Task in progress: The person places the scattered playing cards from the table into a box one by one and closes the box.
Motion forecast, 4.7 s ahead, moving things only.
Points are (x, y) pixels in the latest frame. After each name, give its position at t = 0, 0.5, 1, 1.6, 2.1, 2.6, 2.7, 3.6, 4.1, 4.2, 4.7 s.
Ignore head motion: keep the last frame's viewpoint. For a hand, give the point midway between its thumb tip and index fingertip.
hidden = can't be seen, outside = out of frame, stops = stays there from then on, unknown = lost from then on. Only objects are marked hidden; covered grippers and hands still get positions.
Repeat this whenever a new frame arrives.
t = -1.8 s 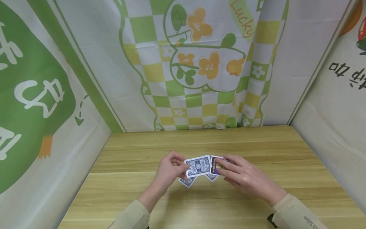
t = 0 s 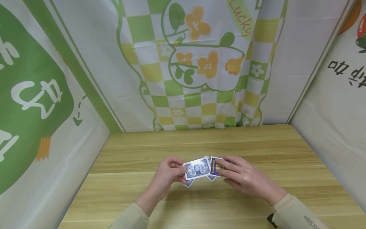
blue-backed playing card: (197, 169) (197, 170) (198, 171) (201, 170) (207, 170) (208, 169) (208, 169) hidden hidden hidden hidden
left hand: (181, 166) (181, 168) (182, 166) (186, 163) (191, 161) (197, 163) (197, 164) (195, 166) (184, 162) (184, 164) (183, 173)

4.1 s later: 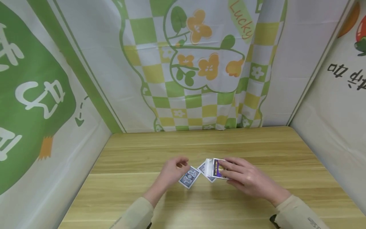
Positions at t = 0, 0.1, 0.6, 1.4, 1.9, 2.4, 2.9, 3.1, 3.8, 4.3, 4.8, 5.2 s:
blue-backed playing card: (189, 177) (189, 177) (190, 176) (189, 173) (188, 174) (186, 169) (184, 163) (185, 159) (192, 156) (198, 159) (202, 164) (202, 166)
left hand: (185, 163) (184, 165) (184, 174) (181, 175) (180, 172) (175, 166) (171, 159) (171, 157) (177, 154) (183, 158) (186, 161) (187, 162)

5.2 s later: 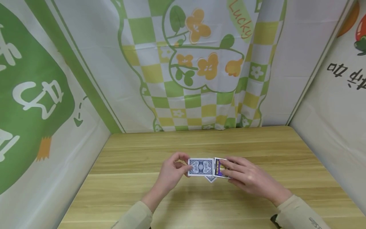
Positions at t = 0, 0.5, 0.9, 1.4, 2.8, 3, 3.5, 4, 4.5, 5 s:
blue-backed playing card: (201, 167) (202, 168) (205, 168) (208, 168) hidden hidden hidden hidden hidden hidden
blue-backed playing card: (210, 178) (210, 178) (210, 178) (210, 178) (210, 178) (210, 178) (210, 178) (206, 170) (201, 171) (197, 173)
left hand: (186, 162) (188, 162) (190, 162) (192, 161) (202, 176) (202, 176) (194, 163) (203, 174) (195, 176) (190, 173)

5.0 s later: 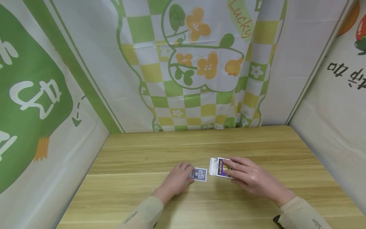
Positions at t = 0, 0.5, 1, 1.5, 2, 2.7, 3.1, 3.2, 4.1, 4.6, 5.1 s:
blue-backed playing card: (197, 174) (191, 177) (190, 175) (184, 168) (184, 162) (190, 157) (194, 158) (197, 160) (202, 168) (204, 168) (207, 167)
left hand: (189, 173) (183, 174) (182, 174) (178, 166) (175, 161) (178, 156) (182, 157) (185, 159) (191, 162) stops

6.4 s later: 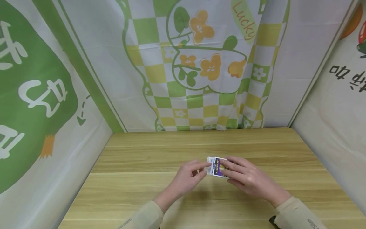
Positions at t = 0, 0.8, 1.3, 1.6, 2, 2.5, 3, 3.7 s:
purple playing card box: (224, 169) (225, 165) (220, 160) (218, 161) (217, 165) (218, 173) (213, 174) (212, 174)
left hand: (203, 167) (204, 167) (204, 158) (204, 156) (199, 155) (200, 159) (199, 158) (201, 161)
right hand: (218, 173) (219, 170) (214, 166) (211, 166) (214, 164) (218, 156) (217, 162) (217, 160)

